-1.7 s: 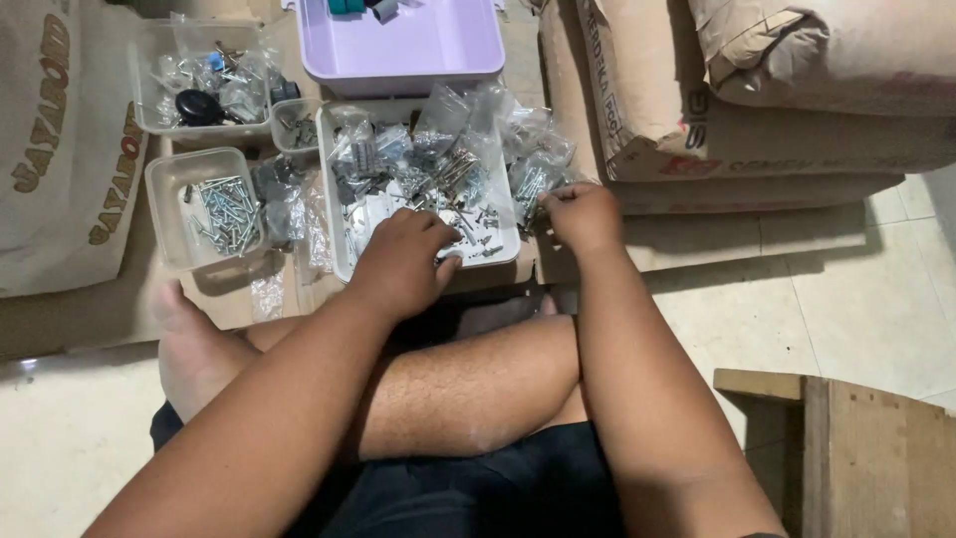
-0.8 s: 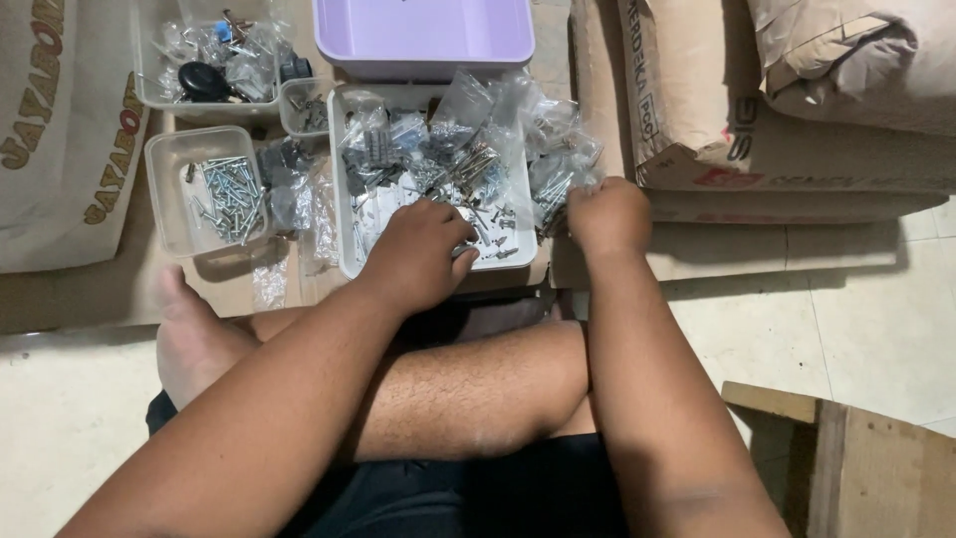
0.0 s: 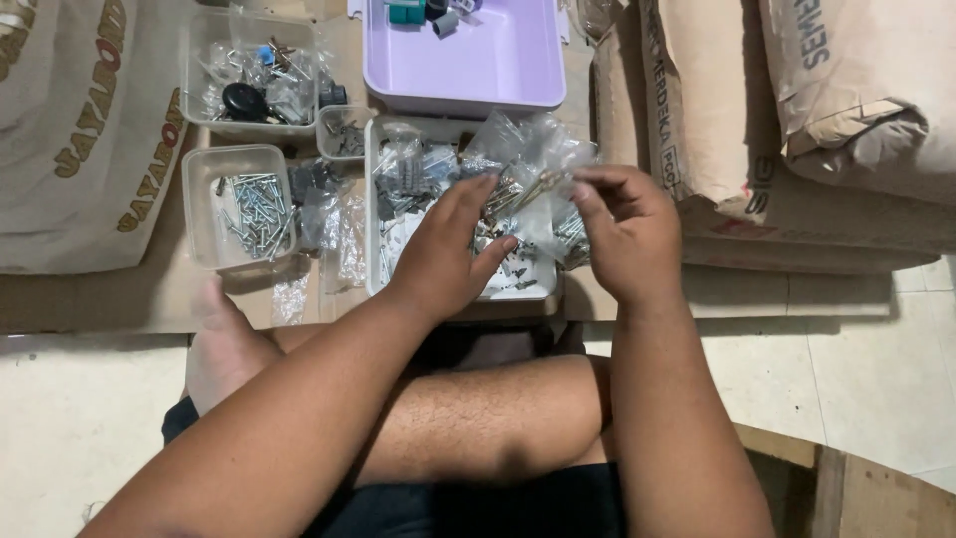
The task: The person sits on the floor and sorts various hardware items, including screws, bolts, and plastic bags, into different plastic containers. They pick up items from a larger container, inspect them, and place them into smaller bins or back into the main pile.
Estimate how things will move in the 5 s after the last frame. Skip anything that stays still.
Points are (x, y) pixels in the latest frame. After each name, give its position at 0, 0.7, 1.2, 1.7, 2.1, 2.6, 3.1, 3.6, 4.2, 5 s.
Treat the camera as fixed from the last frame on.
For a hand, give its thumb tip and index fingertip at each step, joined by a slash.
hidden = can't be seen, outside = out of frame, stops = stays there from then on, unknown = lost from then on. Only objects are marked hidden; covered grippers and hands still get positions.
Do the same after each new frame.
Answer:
small clear bag of long screws: (541, 185) (496, 200) (532, 3) (466, 35) hidden hidden hidden hidden hidden hidden
small clear bag of brass screws: hidden hidden hidden hidden hidden hidden hidden hidden (587, 180) (542, 205)
left hand: (509, 241)/(493, 179) (487, 217)/(491, 191) (503, 228)/(505, 189) (501, 227)/(505, 196) (452, 180)/(432, 142) (453, 181)/(442, 143) (484, 225)/(488, 198) (491, 234)/(496, 217) (493, 234)/(498, 220) (526, 259)/(513, 199)
right hand: (577, 191)/(575, 176) (510, 204)/(509, 184) outside (479, 34)/(472, 27) (408, 95)/(408, 86) (613, 162)/(615, 157) (610, 215)/(613, 209) (612, 217)/(617, 217) (593, 185)/(592, 184) (605, 162)/(600, 164)

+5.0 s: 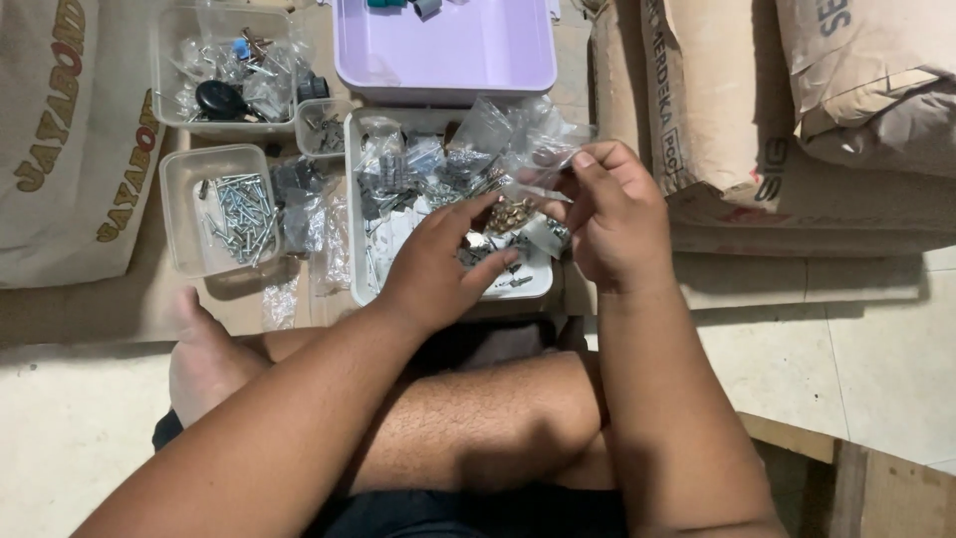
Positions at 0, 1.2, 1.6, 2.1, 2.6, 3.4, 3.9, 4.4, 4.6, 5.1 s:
small clear bag of brass screws: (520, 203) (584, 149) (581, 157) hidden hidden hidden hidden hidden hidden hidden
left hand: (507, 260)/(492, 197) (485, 244)/(486, 216) (483, 243)/(484, 219) (480, 247)/(483, 225) (480, 243)/(481, 225) (476, 250)/(478, 230) (470, 247)/(471, 229) (439, 243)/(444, 217) (427, 273)/(430, 245) (393, 258)/(404, 249)
right hand: (584, 154)/(580, 157) (616, 144)/(621, 146) (591, 163)/(604, 166) (550, 187)/(553, 187) (594, 174)/(588, 176) (571, 183)/(576, 174) (583, 184)/(573, 177) (523, 212)/(540, 188) (543, 241)/(533, 217) (495, 277)/(497, 249)

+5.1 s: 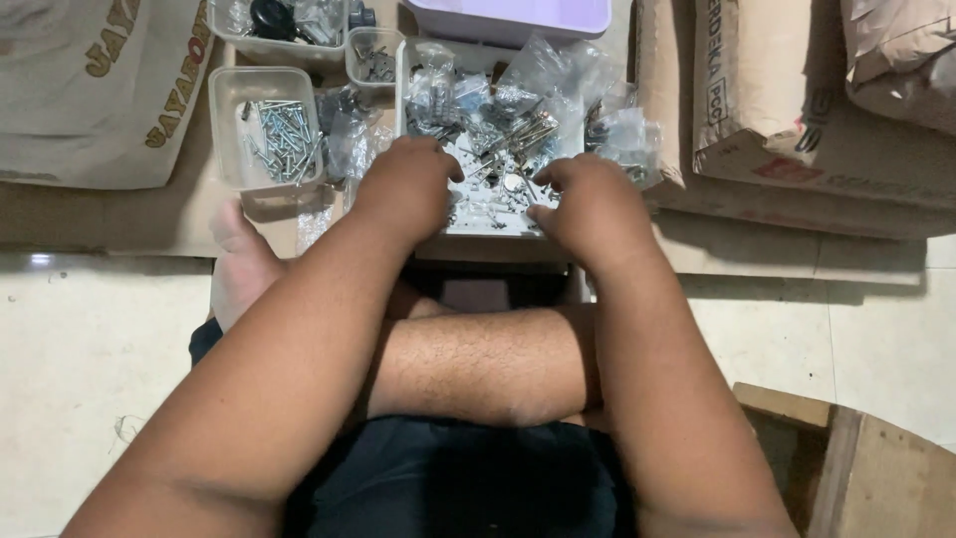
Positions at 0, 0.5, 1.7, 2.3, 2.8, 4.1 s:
gray plastic wall plug: hidden hidden (469, 207) (474, 197) (499, 159) (517, 132)
left hand: (440, 190)/(449, 184) (414, 188)/(423, 180) (434, 170)/(436, 160) (416, 159)/(420, 149) (481, 150)/(486, 141) (507, 140)/(507, 125)
right hand: (540, 215)/(542, 189) (495, 225)/(493, 208) (466, 225)/(460, 196) (465, 204)/(464, 195) (511, 170)/(504, 154) (517, 153)/(531, 132)

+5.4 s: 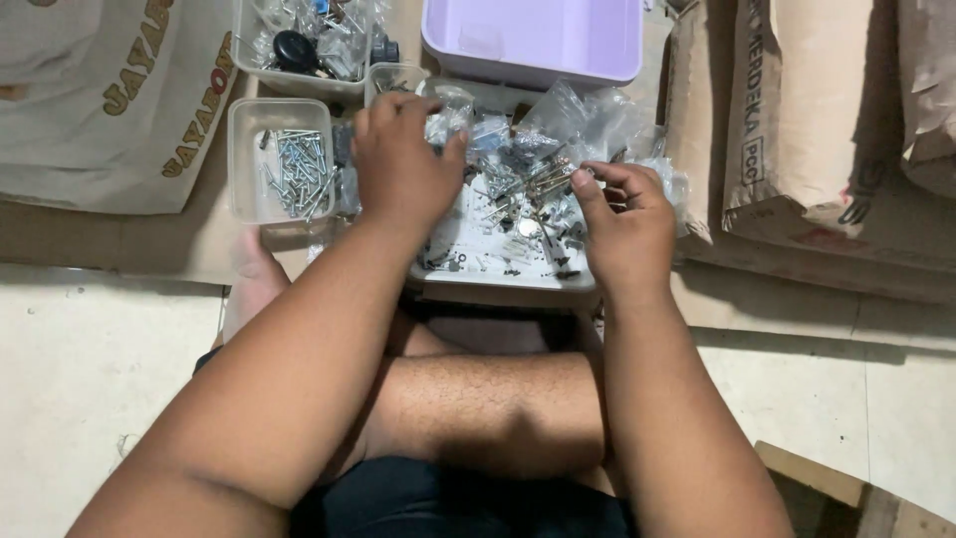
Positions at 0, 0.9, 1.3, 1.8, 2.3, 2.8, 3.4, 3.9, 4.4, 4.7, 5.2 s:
clear bag of gray wall plugs: (447, 120) (541, 170) (543, 176) (532, 183) (524, 187) (523, 187) (524, 184) (523, 193) stops
left hand: (455, 138)/(434, 107) (511, 193)/(523, 156) (528, 190)/(537, 160) (517, 179)/(522, 163) (526, 211)/(525, 162) (527, 211)/(534, 164) (503, 194)/(520, 159) (528, 211)/(533, 189) (525, 191)/(524, 180) (522, 186)/(520, 176) (528, 214)/(531, 174)
right hand: (578, 180)/(584, 175) (587, 170)/(603, 163) (588, 175)/(597, 169) (568, 185)/(575, 177) (568, 188)/(573, 181) (555, 200)/(562, 186) (558, 199)/(559, 185) (559, 199)/(558, 188) (540, 205)/(546, 178) (542, 207)/(541, 191) (548, 204)/(550, 184)

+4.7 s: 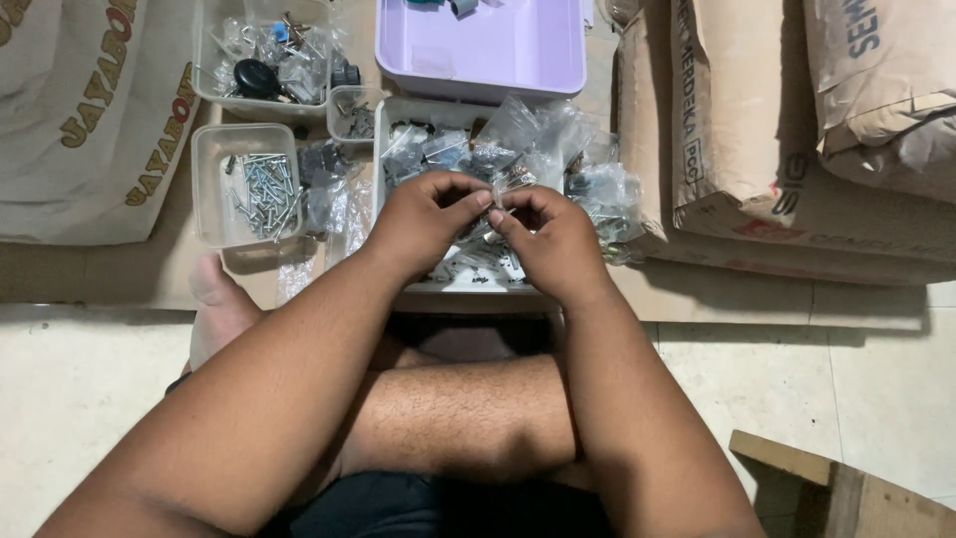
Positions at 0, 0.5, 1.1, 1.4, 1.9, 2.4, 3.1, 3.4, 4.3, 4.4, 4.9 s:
clear bag of gray wall plugs: (487, 203) (490, 204) (500, 196) (508, 193) (514, 193) (509, 194) (420, 170) (419, 173) (417, 182) stops
left hand: (481, 200)/(480, 191) (490, 227)/(490, 188) (487, 214)/(492, 182) (483, 210)/(486, 184) (482, 206)/(490, 186) (485, 228)/(491, 194) (398, 196)/(391, 177) (437, 221)/(444, 201) (470, 263)/(485, 250) (464, 264)/(480, 260) (490, 277)/(495, 264)
right hand: (502, 219)/(501, 204) (508, 216)/(508, 197) (527, 195)/(536, 185) (534, 188)/(550, 156) (527, 200)/(559, 153) (519, 202)/(544, 162) (507, 266)/(498, 250) (536, 256)/(519, 214) (544, 273)/(520, 210) (548, 272)/(523, 211) (563, 245)/(549, 217)

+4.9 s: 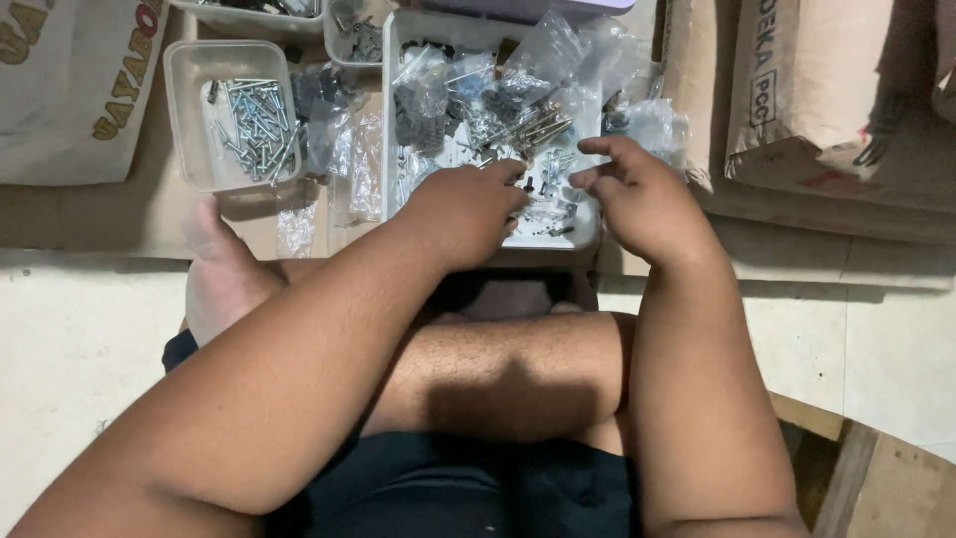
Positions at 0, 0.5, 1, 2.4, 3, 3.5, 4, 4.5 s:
left hand: (511, 221)/(516, 206) (513, 213)/(511, 209) (463, 159)/(458, 155) (456, 186)/(464, 170) (552, 289)/(552, 229) (557, 306)/(587, 258) (674, 512)/(722, 427) (589, 347)/(551, 198)
right hand: (598, 188)/(582, 154) (593, 195)/(573, 177) (562, 212)/(549, 195) (524, 230)/(521, 196) (617, 214)/(629, 183) (914, 522)/outside outside/(859, 466) (664, 357)/(695, 218)

